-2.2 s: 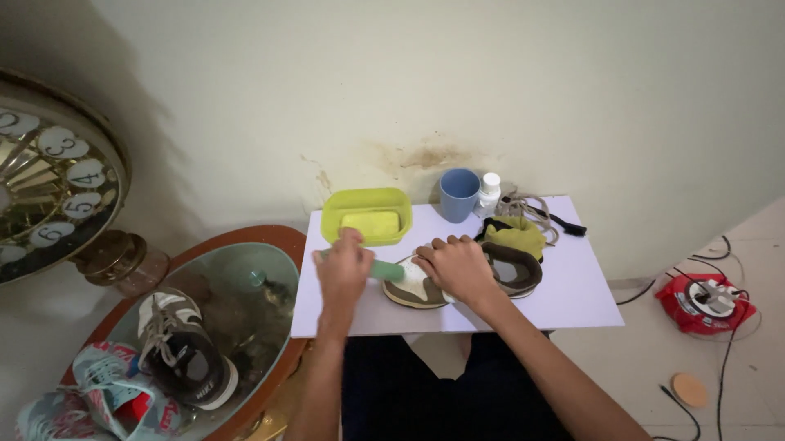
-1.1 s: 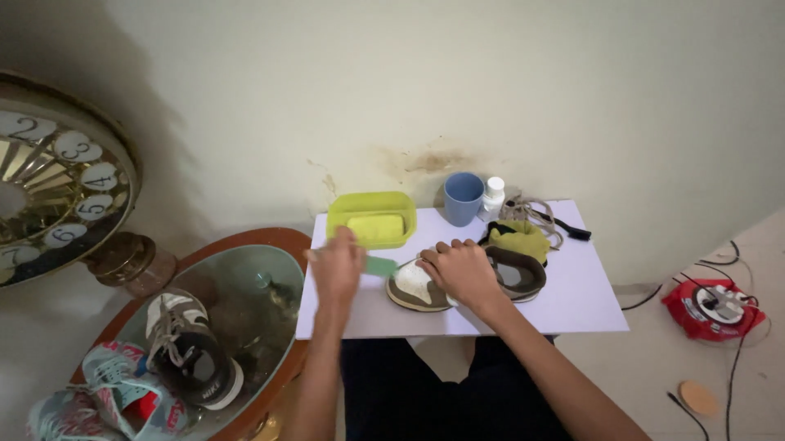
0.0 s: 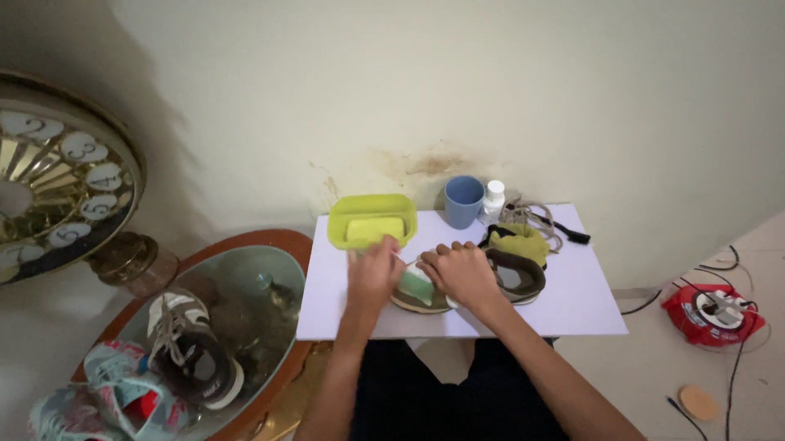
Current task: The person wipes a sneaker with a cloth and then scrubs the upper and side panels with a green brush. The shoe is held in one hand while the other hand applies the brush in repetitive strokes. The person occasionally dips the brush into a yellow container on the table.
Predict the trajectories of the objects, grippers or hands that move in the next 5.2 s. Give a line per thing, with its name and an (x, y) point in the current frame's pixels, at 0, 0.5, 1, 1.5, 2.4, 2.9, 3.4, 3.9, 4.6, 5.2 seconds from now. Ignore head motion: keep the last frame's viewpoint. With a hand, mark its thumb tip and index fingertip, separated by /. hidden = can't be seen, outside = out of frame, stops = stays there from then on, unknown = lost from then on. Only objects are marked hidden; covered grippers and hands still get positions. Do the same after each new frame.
green brush: (408, 283) (399, 272) (401, 280) (392, 284) (393, 303) (410, 274) (414, 265) (408, 267) (411, 261) (409, 274)
left hand: (403, 259)/(396, 252) (384, 252)/(380, 249) (383, 257)/(380, 252) (387, 304)/(383, 278) (394, 322)/(384, 305) (410, 290)/(405, 274) (417, 277)/(409, 263) (406, 277)/(403, 263) (411, 272)/(411, 262) (406, 289)/(405, 274)

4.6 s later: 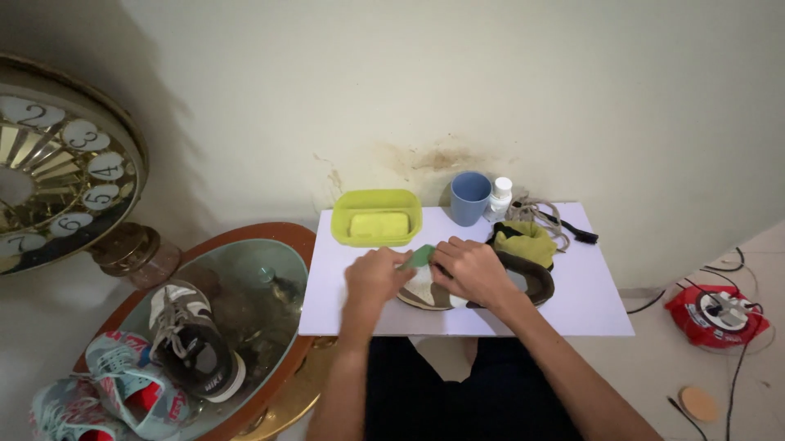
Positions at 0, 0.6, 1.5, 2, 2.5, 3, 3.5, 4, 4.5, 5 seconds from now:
green brush: (415, 260) (412, 273) (422, 263) (410, 281) (395, 280) (413, 269) (425, 267) (424, 273) (413, 297) (413, 294)
left hand: (414, 270)/(414, 260) (410, 288)/(408, 273) (424, 279)/(412, 263) (408, 296)/(402, 275) (390, 294)/(390, 273) (415, 285)/(414, 266) (427, 277)/(425, 261) (425, 290)/(419, 275) (409, 315)/(405, 297) (409, 310)/(407, 291)
right hand: (431, 264)/(444, 269) (435, 262)/(445, 269) (433, 261)/(445, 267) (436, 262)/(441, 263) (432, 270)/(446, 274) (431, 276)/(446, 280) (426, 270)/(452, 282) (425, 272)/(453, 283) (433, 262)/(453, 280) (440, 264)/(456, 276)

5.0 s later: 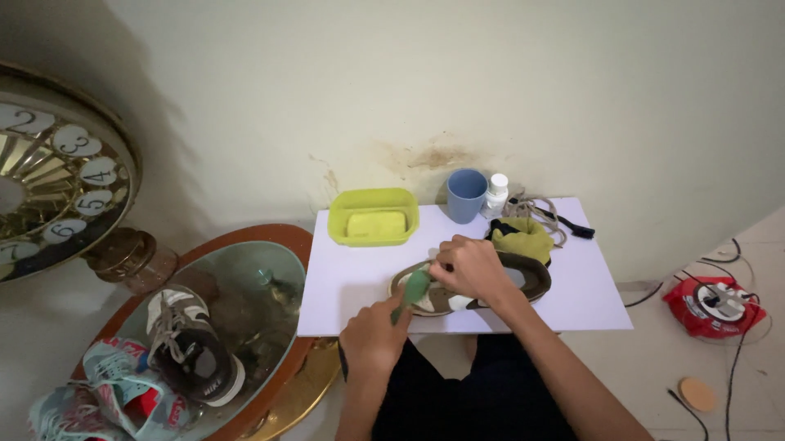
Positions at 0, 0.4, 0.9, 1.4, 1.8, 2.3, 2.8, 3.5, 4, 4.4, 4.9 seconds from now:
green brush: (411, 293) (425, 260) (421, 268) (406, 299) (424, 264) (424, 262) (392, 291) (405, 279) (384, 292) (424, 259) (422, 263)
left hand: (407, 309)/(405, 290) (425, 275)/(419, 254) (419, 284)/(411, 263) (401, 317)/(398, 297) (422, 276)/(421, 257) (426, 276)/(418, 261) (389, 302)/(385, 283) (400, 293)/(398, 274) (374, 303)/(376, 288) (423, 275)/(412, 265) (420, 278)/(405, 278)

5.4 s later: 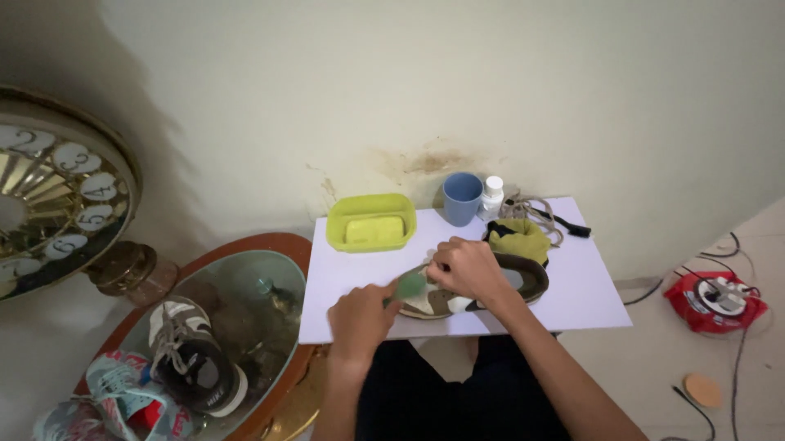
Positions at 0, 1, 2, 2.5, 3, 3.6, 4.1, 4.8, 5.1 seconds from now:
green brush: (405, 289) (384, 284) (412, 295) (394, 288) (377, 279) (422, 303) (419, 302) (391, 285) (391, 286)
left hand: (402, 305)/(396, 291) (364, 293)/(372, 284) (381, 257)/(400, 278) (362, 257)/(380, 275) (341, 262)/(362, 275) (398, 262)/(407, 285) (393, 261)/(401, 285) (354, 259)/(371, 280) (355, 261)/(368, 278)
right hand: (435, 261)/(450, 276) (425, 281)/(431, 272) (427, 288)/(431, 263) (433, 281)/(431, 266) stops

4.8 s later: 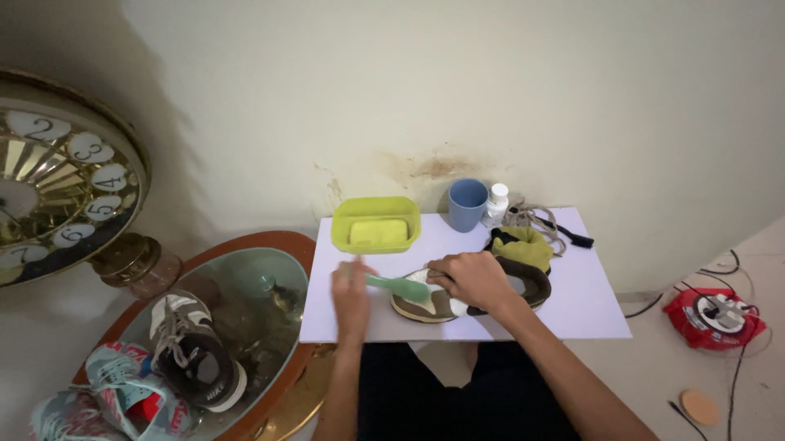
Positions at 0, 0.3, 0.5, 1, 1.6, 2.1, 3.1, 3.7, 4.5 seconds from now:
green brush: (396, 285) (396, 286) (411, 290) (409, 294) (419, 298) (411, 296) (421, 300) (407, 290) (405, 289)
left hand: (360, 259)/(376, 280) (361, 260)/(373, 277) (377, 258)/(389, 277) (377, 257)/(390, 278) (393, 264)/(400, 278) (384, 260)/(394, 281) (399, 265)/(393, 292) (375, 265)/(379, 296) (369, 266)/(376, 295)

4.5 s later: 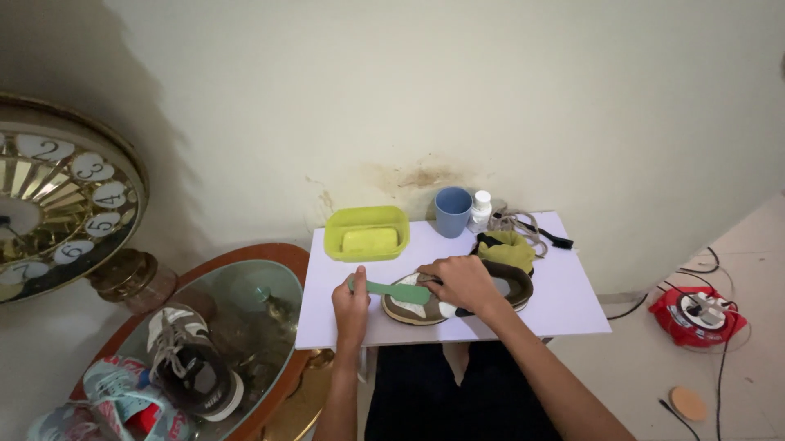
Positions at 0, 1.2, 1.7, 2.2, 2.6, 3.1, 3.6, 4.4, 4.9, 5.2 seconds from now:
green brush: (395, 292) (396, 296) (392, 296) (395, 297) (395, 296) (393, 294) (393, 298) (387, 286) (413, 285) (390, 286)
left hand: (360, 270)/(368, 297) (364, 274)/(369, 302) (364, 274)/(368, 300) (365, 273)/(362, 298) (363, 272)/(369, 296) (359, 267)/(368, 293) (366, 275)/(372, 297) (352, 276)/(366, 302) (380, 273)/(387, 292) (357, 276)/(362, 301)
right hand: (429, 286)/(420, 272) (425, 287)/(420, 275) (417, 295)/(416, 286) outside (435, 367)/(437, 354) (430, 330)/(427, 328) (423, 281)/(423, 274) (432, 268)/(429, 268) (438, 271)/(429, 253) (478, 267)/(493, 277)

